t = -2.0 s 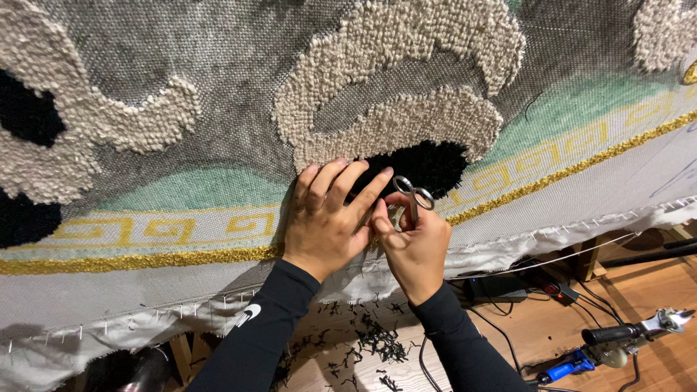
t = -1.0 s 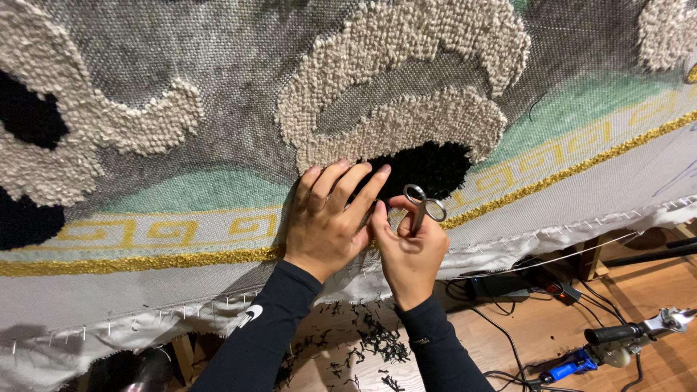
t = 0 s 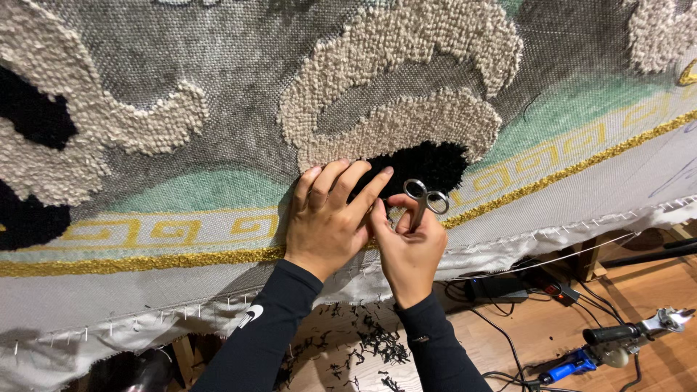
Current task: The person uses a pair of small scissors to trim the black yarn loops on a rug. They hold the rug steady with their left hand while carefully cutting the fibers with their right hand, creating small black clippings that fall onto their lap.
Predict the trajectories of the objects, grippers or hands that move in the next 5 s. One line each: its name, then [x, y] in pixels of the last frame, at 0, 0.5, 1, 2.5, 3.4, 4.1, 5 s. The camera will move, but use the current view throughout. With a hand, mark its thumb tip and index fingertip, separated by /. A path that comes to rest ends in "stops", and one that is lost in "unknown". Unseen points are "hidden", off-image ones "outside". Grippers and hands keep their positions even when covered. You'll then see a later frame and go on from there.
small silver scissors: [419, 215] [418, 216] [423, 223] [416, 221] [415, 216] [471, 195] [459, 229]
left hand: [373, 205]/[387, 172] [367, 208]/[387, 171] [380, 207]/[387, 172] [376, 214]/[388, 181] [382, 211]/[388, 178] [395, 245]/[370, 207] [415, 240]/[400, 225]
right hand: [377, 206]/[387, 205] [381, 206]/[386, 212] [379, 211]/[393, 207] [379, 213]/[390, 201] [392, 209]/[391, 217] [466, 181]/[449, 185] [492, 240]/[473, 239]

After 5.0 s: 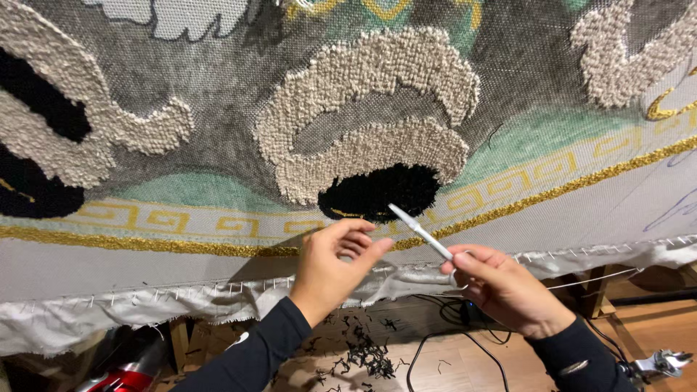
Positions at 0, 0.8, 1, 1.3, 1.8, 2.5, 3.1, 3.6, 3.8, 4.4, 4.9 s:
small silver scissors: [433, 243] [441, 234] [434, 238] [419, 243] [413, 236] [438, 237] [446, 236] [462, 249] [462, 233] [473, 221] [468, 220]
left hand: [383, 247]/[373, 233] [356, 227]/[348, 216] [357, 222]/[352, 217] [352, 217]/[355, 218] [354, 217]/[354, 217] [354, 222]/[352, 226] [365, 235]/[363, 230] [365, 232]/[368, 225] [369, 230]/[360, 229] [369, 230]/[368, 223] [368, 246]/[365, 241]
right hand: [462, 256]/[446, 254] [470, 266]/[454, 249] [471, 266]/[440, 265] [449, 264]/[434, 270] [437, 253]/[428, 263] [477, 262]/[454, 272] [458, 279]/[454, 281] [461, 241]/[453, 263] [472, 224]/[464, 246] [490, 208]/[481, 215] [470, 203]/[460, 214]

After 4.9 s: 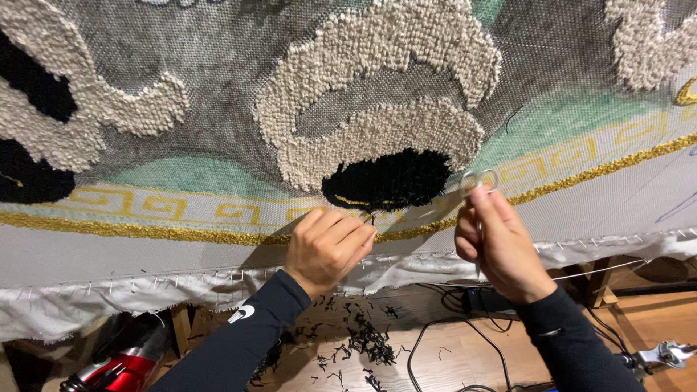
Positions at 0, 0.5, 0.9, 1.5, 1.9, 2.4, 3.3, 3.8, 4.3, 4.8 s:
small silver scissors: [479, 212] [412, 222] [409, 226] [429, 225] [465, 210] [452, 214] [416, 228] [421, 230] [412, 231] [413, 229]
left hand: [372, 237]/[369, 232] [358, 202]/[364, 183] [364, 199]/[373, 170] [363, 196]/[374, 171] [372, 216]/[384, 172] [372, 220]/[385, 178] [372, 218]/[383, 177] [372, 211]/[382, 173] stops
right hand: [481, 195]/[470, 207] [370, 219]/[373, 219] [372, 219]/[370, 222] [417, 218]/[396, 227] [485, 187]/[442, 189] [429, 218]/[428, 203] [394, 222]/[393, 208] [399, 220]/[399, 212] [391, 222]/[387, 208] [390, 218]/[391, 206]

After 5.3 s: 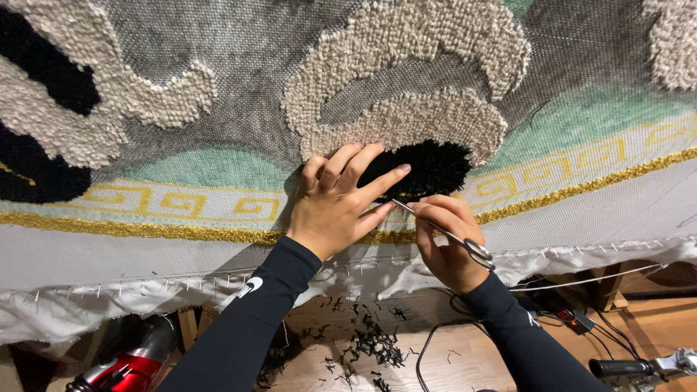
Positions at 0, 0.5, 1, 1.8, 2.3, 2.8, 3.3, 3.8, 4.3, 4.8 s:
right hand: [417, 215]/[420, 203] [415, 218]/[417, 205] [410, 218]/[409, 204] [404, 220]/[401, 204] [404, 217]/[407, 202] [410, 217]/[411, 205] [411, 217]/[412, 206] [411, 218]/[411, 206] [406, 217]/[407, 205] [403, 219]/[403, 205]

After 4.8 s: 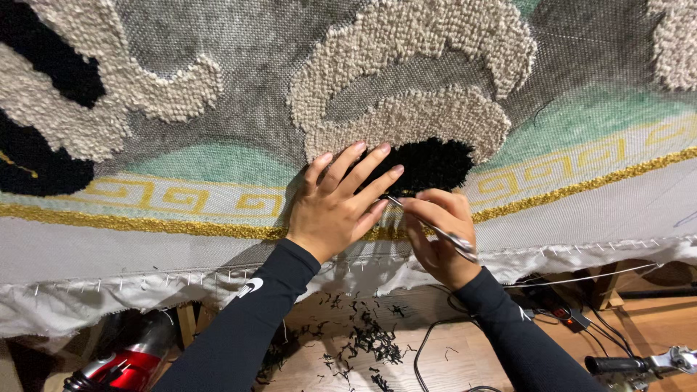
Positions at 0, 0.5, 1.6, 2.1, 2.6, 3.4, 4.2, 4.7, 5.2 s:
right hand: [407, 215]/[407, 202] [414, 212]/[414, 203] [412, 216]/[412, 203] [406, 216]/[406, 206] [418, 217]/[416, 205] [416, 214]/[416, 202] [413, 214]/[412, 204] [416, 214]/[418, 203] [423, 217]/[423, 206]

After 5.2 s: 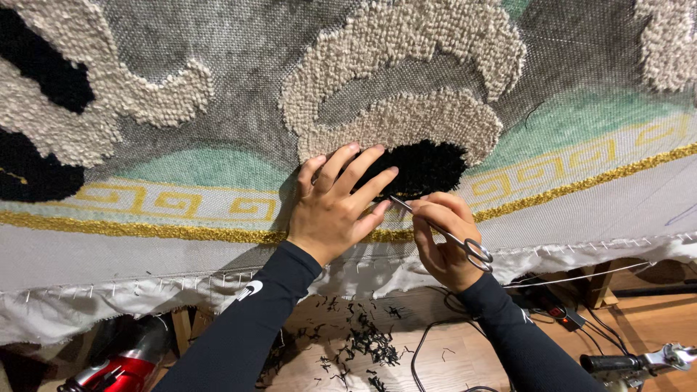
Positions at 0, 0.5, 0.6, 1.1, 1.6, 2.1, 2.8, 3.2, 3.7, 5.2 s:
right hand: [416, 219]/[417, 208] [411, 214]/[405, 199] [412, 214]/[409, 199] [407, 211]/[408, 199] [410, 216]/[410, 206] [407, 215]/[401, 200] [405, 214]/[402, 200] [404, 211]/[402, 200] [409, 210]/[408, 199] [410, 215]/[411, 202]

